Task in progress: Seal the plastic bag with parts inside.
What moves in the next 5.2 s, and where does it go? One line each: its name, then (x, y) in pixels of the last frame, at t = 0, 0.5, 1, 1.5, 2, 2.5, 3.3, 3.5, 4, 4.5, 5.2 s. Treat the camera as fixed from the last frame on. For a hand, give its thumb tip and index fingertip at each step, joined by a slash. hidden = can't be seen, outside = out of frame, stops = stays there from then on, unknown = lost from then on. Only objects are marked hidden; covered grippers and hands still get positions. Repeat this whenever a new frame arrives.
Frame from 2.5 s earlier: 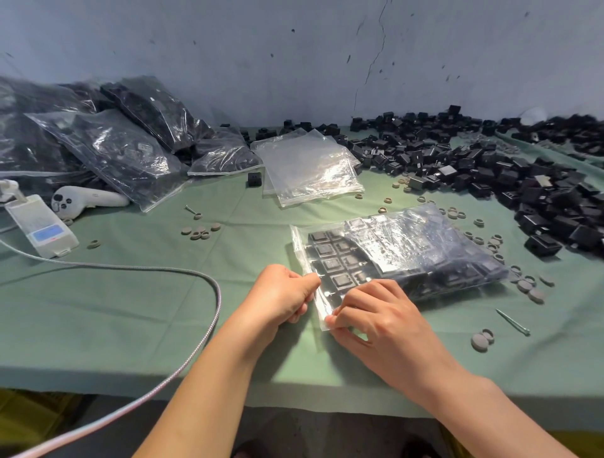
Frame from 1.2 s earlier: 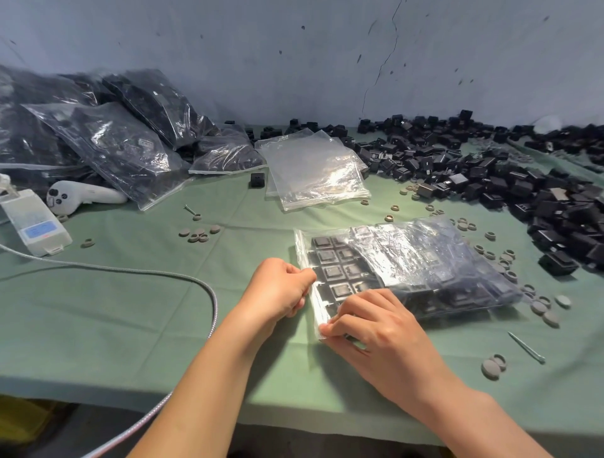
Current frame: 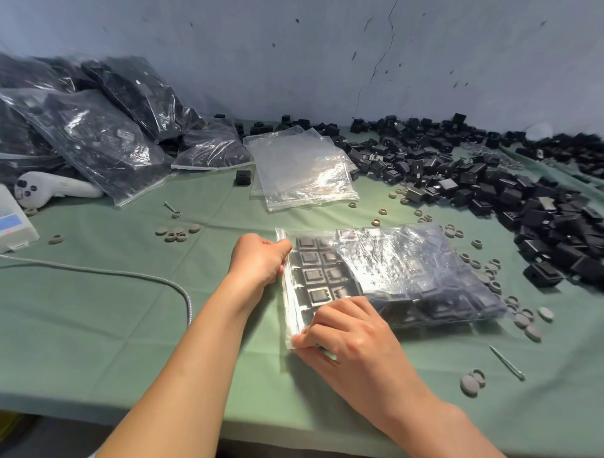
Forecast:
left hand: (285, 247)/(284, 263) (287, 265)/(277, 283) (296, 331)/(286, 343) (301, 329)/(291, 353) (300, 327)/(290, 338) (282, 301)/(274, 313) (285, 306)/(273, 330) (284, 309)/(275, 319) (282, 292)/(271, 303) (281, 281)/(271, 288) (288, 256)/(270, 258)
right hand: (294, 335)/(304, 346) (299, 341)/(300, 321) (298, 325)/(315, 334) (301, 330)/(306, 336) (296, 319)/(306, 331) (291, 320)/(298, 309) (287, 312)/(294, 314) (285, 308)/(292, 316) (281, 316)/(285, 309) (280, 307)/(284, 308) (272, 301)/(282, 303)

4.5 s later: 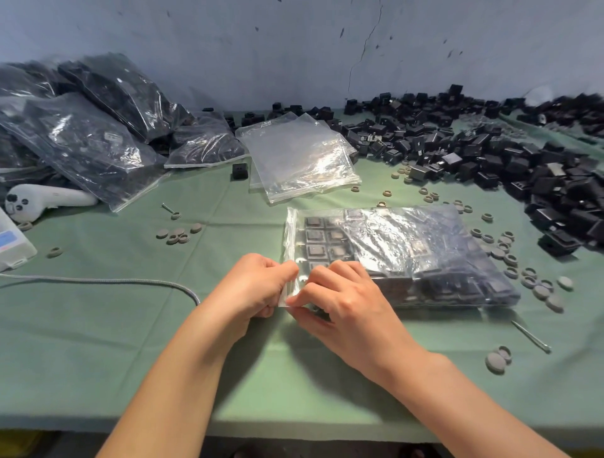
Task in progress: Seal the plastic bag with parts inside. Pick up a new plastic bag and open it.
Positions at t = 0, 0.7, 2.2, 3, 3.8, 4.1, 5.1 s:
clear zip bag filled with black parts: (398, 257) (398, 258) (396, 267) (378, 267) (281, 161) (103, 29) (131, 110)
clear zip bag: (300, 159) (300, 159) (300, 159) (300, 159) (300, 159) (300, 159) (395, 236)
left hand: (292, 274)/(282, 282) (296, 248)/(278, 252) (294, 206)/(297, 217) (325, 220)/(354, 239) (259, 137)/(261, 139) (145, 38)/(135, 63) (311, 235)/(344, 231)
right hand: (294, 301)/(297, 301) (284, 296)/(295, 297) (293, 269)/(294, 272) (384, 214)/(385, 202) (425, 149)/(428, 141) (370, 187)/(383, 175) (477, 145)/(515, 105)

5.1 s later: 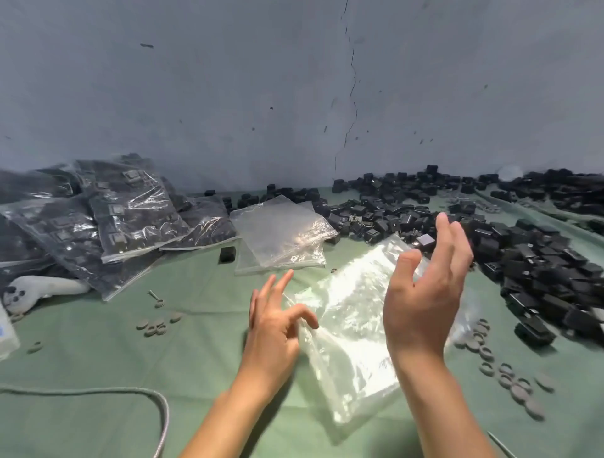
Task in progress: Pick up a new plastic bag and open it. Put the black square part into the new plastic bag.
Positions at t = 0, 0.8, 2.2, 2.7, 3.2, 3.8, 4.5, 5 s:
clear zip bag: (368, 326) (410, 417) (434, 369) (434, 369) (434, 369) (442, 415) (421, 391) (428, 393)
stack of empty clear bags: (280, 234) (280, 234) (280, 234) (280, 234) (238, 256) (224, 268) (216, 272) (216, 272)
black square part: hidden hidden hidden hidden hidden (283, 306) (265, 341) (296, 371)
handful of black square parts: hidden hidden (341, 223) (352, 242) (290, 288) (264, 294) (236, 310) (236, 310)
left hand: (285, 326)/(315, 323) (313, 337)/(321, 327) (367, 223)/(354, 205) (366, 249)/(360, 240) (313, 308)/(310, 291) (265, 322)/(262, 299) (277, 353)/(269, 332) (302, 374)/(303, 354)
right hand: (421, 250)/(449, 216) (362, 332)/(361, 309) (384, 253)/(389, 238) (370, 252)/(373, 254) (313, 280)/(314, 276) (322, 334)/(345, 311) (289, 378)/(317, 377) (309, 374)/(316, 388)

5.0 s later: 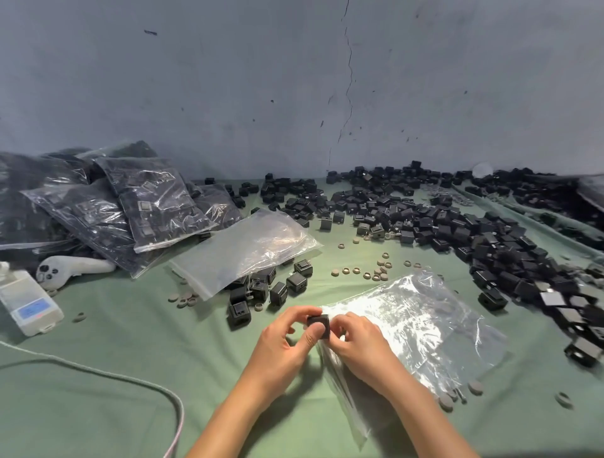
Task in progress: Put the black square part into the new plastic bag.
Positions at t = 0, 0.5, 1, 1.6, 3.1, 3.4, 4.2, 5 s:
clear zip bag: (411, 349) (416, 351) (420, 354) (417, 355) (365, 366) (354, 379) (322, 381) (299, 375)
black square part: (318, 326) (329, 347) (325, 351) (330, 343) hidden hidden (357, 303) (336, 300)
bunch of small gray round caps: (433, 301) (433, 301) (433, 301) (433, 301) (433, 301) (433, 301) (455, 315) (456, 308)
left hand: (324, 327)/(323, 314) (318, 328)/(319, 335) (329, 361)/(335, 337) (332, 360)/(324, 342) unknown
right hand: (322, 332)/(330, 341) (333, 317)/(330, 326) (338, 315)/(335, 322) (335, 320)/(333, 325) (287, 372)/(270, 345) (382, 314)/(387, 292) (409, 307)/(405, 289) (405, 286)/(409, 268)

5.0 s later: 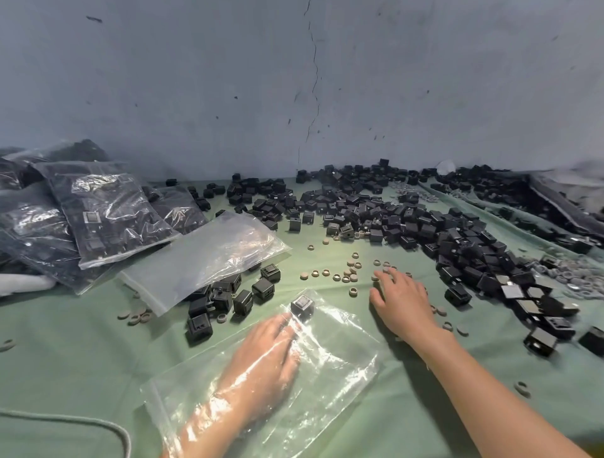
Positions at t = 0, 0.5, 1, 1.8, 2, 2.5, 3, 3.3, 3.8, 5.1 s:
clear zip bag: (269, 387) (267, 387) (270, 389) (284, 387) (287, 387) (295, 367) (310, 368) (303, 369) (310, 370) (326, 370)
black square part: (302, 306) (302, 306) (302, 306) (315, 297) (316, 297) (348, 294) (364, 294) stops
black square part: (243, 302) (243, 302) (243, 302) (243, 302) (243, 302) (243, 302) (234, 287) (204, 363) (286, 354) (348, 342)
long metal screw: hidden (425, 364) (435, 357) (450, 346) stops
left hand: (298, 330)/(297, 298) (297, 335)/(296, 307) (301, 348)/(304, 312) (317, 327)/(316, 297) (309, 337)/(310, 311) (179, 293)/(202, 287) (239, 284)/(231, 285) (201, 348)/(211, 355) (286, 357)/(291, 339) (338, 367)/(344, 350)
right hand: (374, 287)/(377, 268) (399, 277)/(394, 272) (416, 292)/(414, 280) (327, 318)/(321, 309) (327, 316)/(321, 305) (358, 314)/(355, 298) (373, 313)/(366, 299) (372, 312)/(366, 299) (373, 312)/(367, 299) (391, 308)/(374, 297)

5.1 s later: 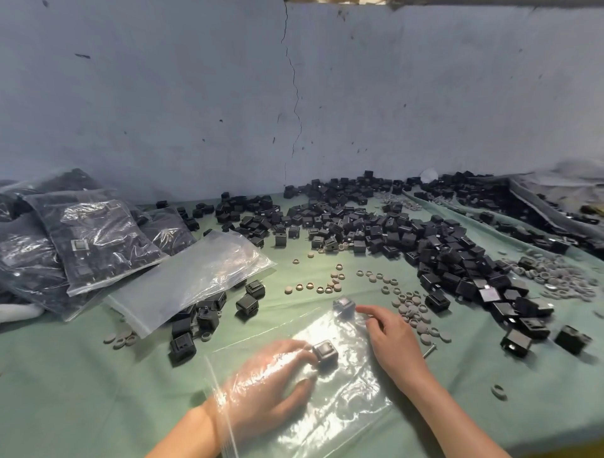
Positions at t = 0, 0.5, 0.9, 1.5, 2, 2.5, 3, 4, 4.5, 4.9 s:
clear zip bag: (307, 382) (307, 382) (305, 381) (301, 370) (295, 381) (296, 384) (302, 379) (304, 379) (312, 379) (314, 380)
black square part: (325, 353) (351, 323) (357, 315) (360, 316) (358, 317) (358, 317) (358, 317) (355, 316) stops
black square part: (182, 347) (182, 347) (182, 347) (181, 347) (180, 347) (221, 398) (271, 368) (346, 337) (361, 333) (370, 321)
left hand: (315, 378)/(323, 361) (353, 358)/(354, 333) (354, 348)/(357, 323) (178, 330)/(200, 326) (192, 350)/(182, 327) (233, 414)/(226, 410) (280, 381)/(278, 368) (333, 370)/(355, 340) (346, 358)/(363, 335) (373, 345)/(382, 319)
right hand: (371, 317)/(355, 307) (374, 318)/(359, 317) (377, 324)/(366, 331) (376, 318)/(366, 322) (375, 319)/(366, 321) (375, 319)/(367, 322) (378, 324)/(364, 326) (376, 319)/(358, 322) (381, 319)/(358, 307) (389, 314)/(375, 298)

